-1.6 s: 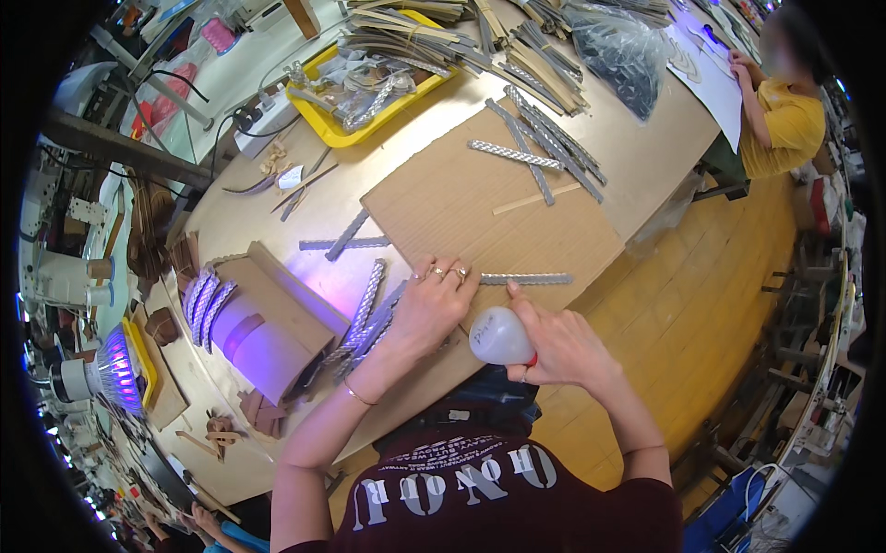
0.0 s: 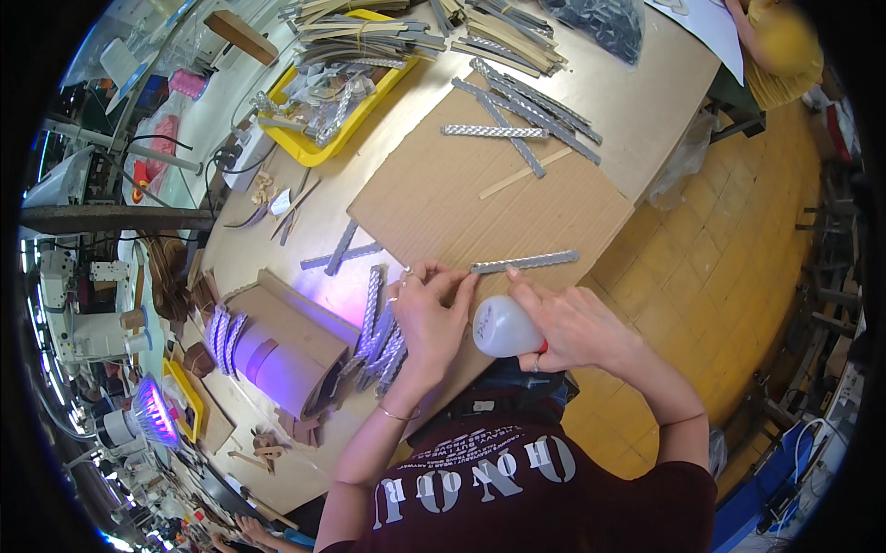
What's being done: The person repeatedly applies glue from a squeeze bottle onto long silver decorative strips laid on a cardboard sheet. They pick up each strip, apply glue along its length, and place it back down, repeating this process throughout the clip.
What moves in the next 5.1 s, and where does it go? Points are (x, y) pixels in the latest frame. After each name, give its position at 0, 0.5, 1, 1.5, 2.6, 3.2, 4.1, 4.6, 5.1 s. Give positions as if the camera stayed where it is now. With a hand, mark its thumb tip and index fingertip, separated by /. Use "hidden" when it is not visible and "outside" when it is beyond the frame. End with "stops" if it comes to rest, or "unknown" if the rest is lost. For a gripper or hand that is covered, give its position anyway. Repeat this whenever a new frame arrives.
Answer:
glue squeeze bottle with red label: (507, 328) (505, 324) (504, 325) (502, 324) (499, 324) (616, 255) (530, 247) (618, 244) (650, 200)
silver decorative strip: (525, 261) (526, 258) (525, 256) (524, 258) (524, 257) (523, 257) (527, 255) (529, 254) (518, 244)
left hand: (475, 282)/(462, 274) (473, 285)/(478, 265) (462, 295)/(477, 273) (455, 286)/(470, 267) (454, 292)/(466, 269) (465, 292)/(475, 266) (472, 294)/(479, 267) (476, 290)/(478, 263) (483, 266)/(477, 251)
right hand: (528, 353)/(526, 291) (528, 349)/(529, 293) (531, 351)/(529, 296) (525, 352)/(526, 293) (525, 349)/(523, 292) (579, 260)/(602, 238) (479, 265)/(540, 217) (576, 243)/(652, 222) (676, 191)/(650, 180)

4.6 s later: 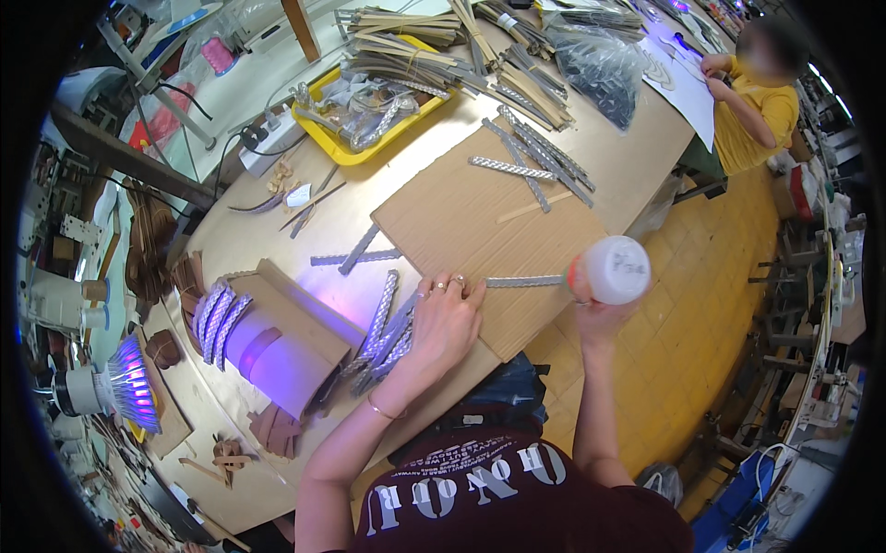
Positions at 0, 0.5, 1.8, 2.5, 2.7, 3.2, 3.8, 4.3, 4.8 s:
glue squeeze bottle with red label: (606, 272) (629, 243) (632, 250) (609, 242) (598, 247) (591, 254) (541, 281) (548, 275) (605, 251)
silver decorative strip: (527, 281) (519, 272) (409, 253) stops
silver decorative strip: (512, 169) (512, 169) (525, 271) (522, 276) (523, 276) (525, 275) (506, 283) (490, 290) (521, 276)
left hand: (477, 309)/(481, 285) (486, 288)/(481, 275) (509, 293)/(514, 266) (550, 324)/(528, 273) (551, 323)/(528, 273) (535, 335)/(508, 285) (519, 343)/(482, 296) stops
right hand: (572, 271)/(635, 256) (651, 235)/(630, 227) (635, 246)/(638, 237) (582, 241)/(597, 229) (576, 244)/(591, 235) (560, 250)/(578, 240) (494, 302)/(550, 257) (500, 291)/(544, 257) (572, 251)/(622, 234)

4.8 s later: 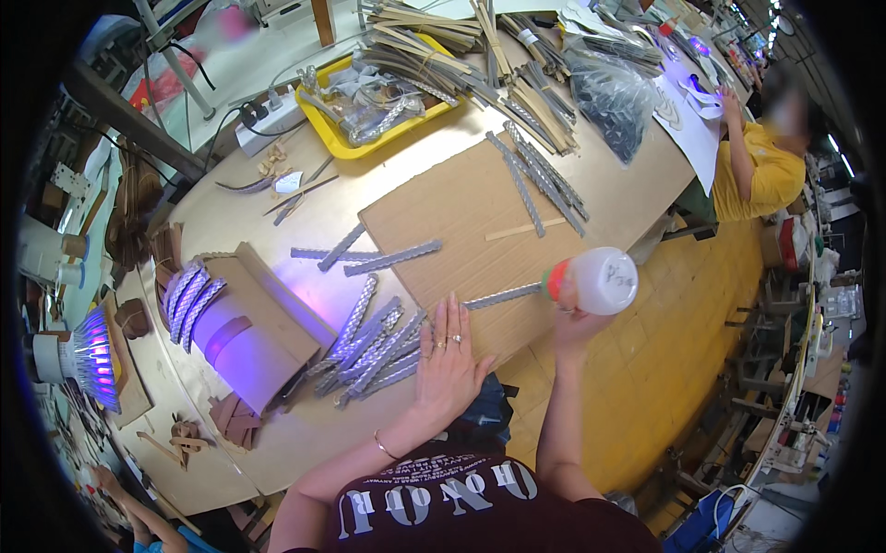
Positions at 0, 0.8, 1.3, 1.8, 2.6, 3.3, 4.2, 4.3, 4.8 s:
glue squeeze bottle with red label: (591, 282) (610, 260) (605, 261) (603, 261) (613, 278) (598, 276) (561, 288) (562, 290) (515, 298)
silver decorative strip: (503, 296) (491, 297) (451, 300) (407, 302) stops
silver decorative strip: (519, 181) (519, 181) (519, 181) (491, 184) (506, 293) (506, 294) (498, 297) (496, 297) hidden
left hand: (492, 359)/(460, 310) (458, 318)/(452, 304) (518, 235)/(500, 219) (480, 195)/(478, 161) (516, 353)/(496, 301) (517, 354)/(498, 301) (505, 358)/(485, 307) (489, 358)/(462, 309) (488, 356)/(459, 308)
right hand: (557, 277)/(609, 267) (632, 256)/(612, 243) (627, 257)/(608, 244) (624, 259)/(603, 245) (596, 274)/(604, 267) (576, 272)/(591, 268) (529, 287)/(551, 276) (530, 284)/(548, 274) (469, 308)/(531, 278)

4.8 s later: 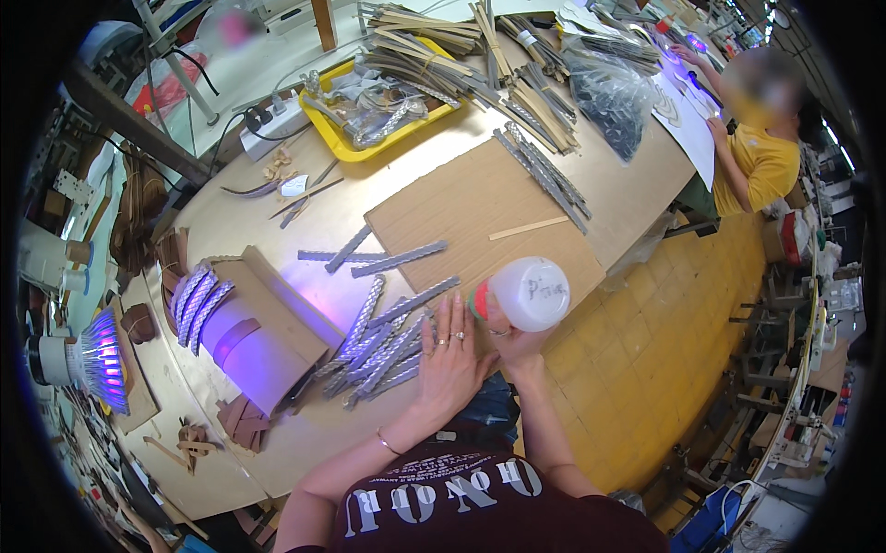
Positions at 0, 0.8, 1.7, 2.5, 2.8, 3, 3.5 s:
glue squeeze bottle with red label: (521, 296) (522, 289) (609, 249) (606, 251) (601, 250) (601, 253) (621, 273)
silver decorative strip: (544, 182) (544, 182) (544, 182) (544, 182) (547, 195) (545, 200) (513, 290)
left hand: (494, 354)/(465, 307) (492, 354)/(464, 309) (485, 311)/(475, 294) (493, 237)/(512, 212) (529, 193)/(540, 183) (526, 197)/(531, 187) (502, 339)/(498, 295)
right hand: (475, 307)/(536, 276) (474, 299)/(532, 265) (630, 244)/(611, 232) (624, 250)/(605, 238) (620, 250)/(603, 236) (621, 251)/(603, 237) (636, 272)/(623, 258)

